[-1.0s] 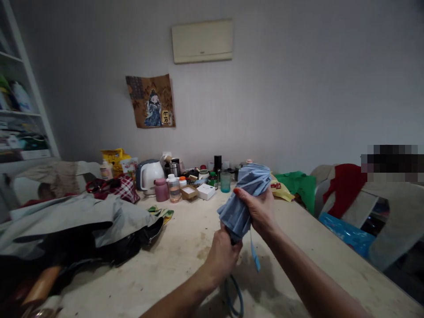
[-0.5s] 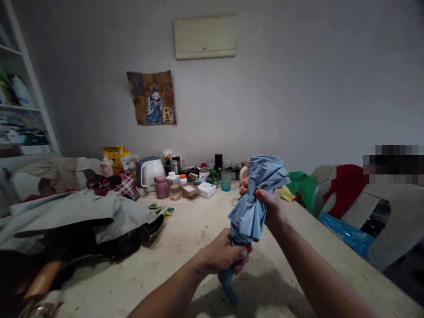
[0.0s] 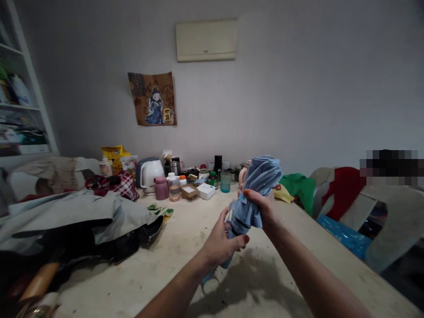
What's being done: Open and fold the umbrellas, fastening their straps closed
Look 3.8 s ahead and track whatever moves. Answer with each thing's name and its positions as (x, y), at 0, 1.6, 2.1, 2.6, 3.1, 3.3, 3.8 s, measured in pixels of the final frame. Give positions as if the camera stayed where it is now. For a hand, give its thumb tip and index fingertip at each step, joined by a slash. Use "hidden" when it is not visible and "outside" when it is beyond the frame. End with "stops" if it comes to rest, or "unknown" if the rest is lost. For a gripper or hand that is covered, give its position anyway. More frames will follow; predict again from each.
light blue folding umbrella: (242, 218) (231, 225) (228, 230) (223, 231) (208, 226) (207, 227) (200, 220)
left hand: (251, 235)/(235, 209) (241, 235)/(236, 224) (243, 240)/(236, 226) (242, 241)/(235, 233) (224, 223)/(217, 223) (225, 218)/(217, 222) (214, 214)/(208, 216)
right hand: (244, 189)/(245, 186) (229, 197)/(232, 197) (223, 205)/(225, 203) (218, 206)/(223, 206) (223, 204)/(231, 183) (216, 222)/(213, 216) (255, 224)/(256, 211)

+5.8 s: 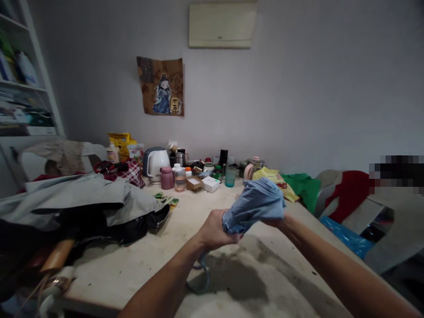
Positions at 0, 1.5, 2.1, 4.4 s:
light blue folding umbrella: (240, 218) (218, 216) (221, 218) (300, 210)
left hand: (241, 238)/(237, 229) (229, 213)/(224, 205) (232, 214)/(227, 207) (236, 223)/(235, 211)
right hand: (241, 204)/(249, 208) (234, 203)/(237, 213) (233, 207)/(238, 217) (283, 224)/(284, 221)

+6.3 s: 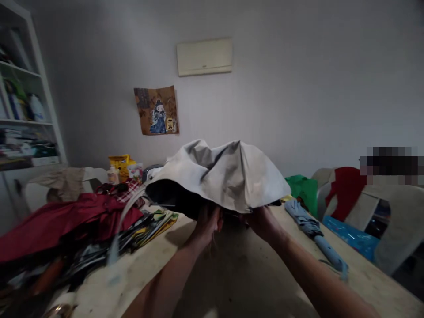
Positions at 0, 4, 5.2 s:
grey umbrella with black lining: (217, 179) (219, 148) (218, 138)
right hand: (242, 199)/(240, 204) (229, 209)/(234, 214) unknown

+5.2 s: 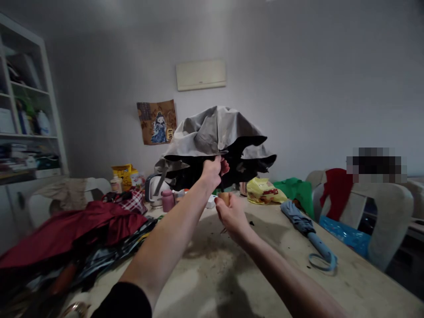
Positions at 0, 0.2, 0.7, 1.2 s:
grey umbrella with black lining: (215, 148) (222, 141) (199, 119) (198, 87)
left hand: (218, 156)/(222, 158) (217, 154)/(220, 158) (211, 141)/(216, 145) (214, 134)/(219, 140)

